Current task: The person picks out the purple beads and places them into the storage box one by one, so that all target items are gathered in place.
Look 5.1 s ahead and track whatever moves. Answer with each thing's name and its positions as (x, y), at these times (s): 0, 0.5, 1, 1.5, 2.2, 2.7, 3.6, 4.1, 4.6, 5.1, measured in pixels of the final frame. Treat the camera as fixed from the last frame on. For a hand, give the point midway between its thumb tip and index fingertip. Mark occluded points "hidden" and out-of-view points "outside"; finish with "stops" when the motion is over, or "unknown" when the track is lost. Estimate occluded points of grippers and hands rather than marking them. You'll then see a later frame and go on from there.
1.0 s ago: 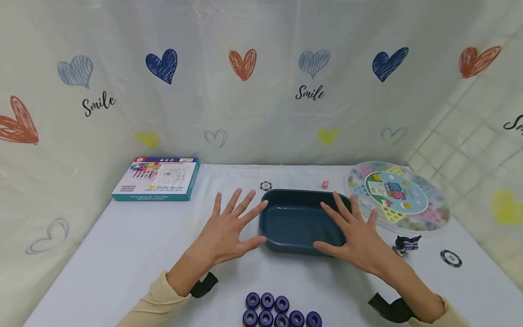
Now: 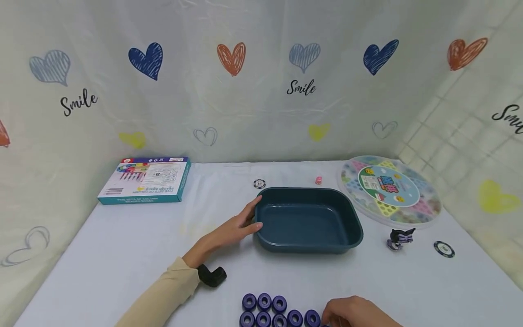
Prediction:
purple ring bead: hidden (346, 317) (346, 312) (330, 255) (283, 210) (272, 214) (270, 210) stops
left hand: (267, 211) (270, 222) (271, 221) stops
right hand: outside (352, 318) (354, 314) (337, 259) (288, 215) (279, 217) (282, 211) (289, 232) (308, 310) (318, 320)

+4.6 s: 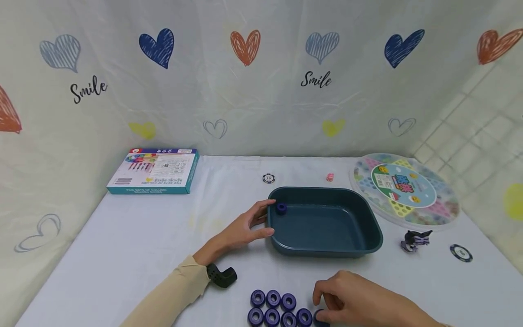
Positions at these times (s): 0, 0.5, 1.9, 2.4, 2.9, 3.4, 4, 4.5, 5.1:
purple ring bead: (320, 317) (326, 317) (318, 231) (295, 211) (288, 220) (281, 218) stops
right hand: (321, 313) (331, 323) (323, 235) (300, 216) (294, 222) (292, 220) (293, 218) (294, 234) (306, 319)

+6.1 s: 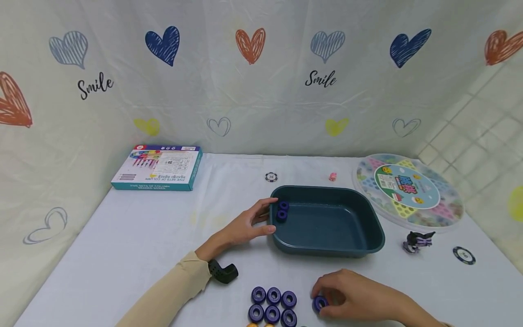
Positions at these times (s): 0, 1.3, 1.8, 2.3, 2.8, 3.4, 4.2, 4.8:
purple ring bead: (320, 303) (306, 220) (293, 212) (289, 225) (284, 225) (279, 223) stops
right hand: (324, 309) (313, 224) (299, 216) (297, 228) (296, 228) (292, 227) (292, 228) (289, 300)

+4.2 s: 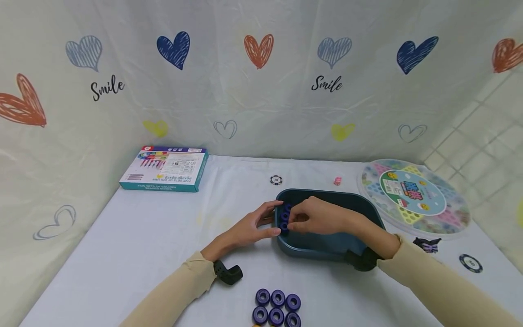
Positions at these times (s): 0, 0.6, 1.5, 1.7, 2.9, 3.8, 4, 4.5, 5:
purple ring bead: (293, 302) (292, 302) (310, 303) (311, 302) (313, 224) (299, 235) (297, 237) (289, 237) (288, 238)
right hand: (297, 230) (294, 302) (315, 308) (317, 307) (320, 228) (309, 236) (309, 237) (305, 240) (304, 236)

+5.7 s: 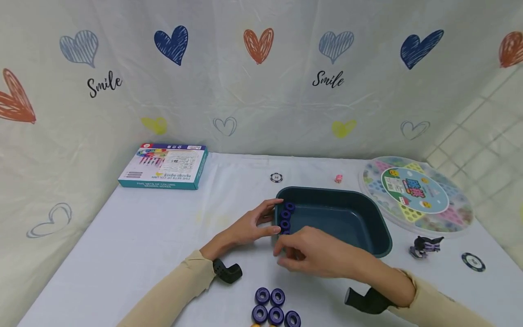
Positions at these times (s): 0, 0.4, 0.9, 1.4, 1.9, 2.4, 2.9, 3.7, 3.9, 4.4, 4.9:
purple ring bead: (277, 297) (277, 296) (288, 296) (304, 301) (310, 295) (317, 252) (313, 214) (301, 209) stops
right hand: (285, 263) (282, 300) (293, 301) (313, 307) (319, 301) (326, 257) (321, 218) (309, 212) stops

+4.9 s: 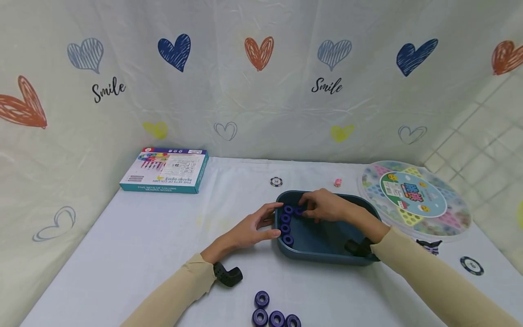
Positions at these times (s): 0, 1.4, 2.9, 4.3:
purple ring bead: (261, 299) (261, 299) (300, 289) (309, 209)
right hand: (308, 212) (271, 290) (306, 293) (314, 210)

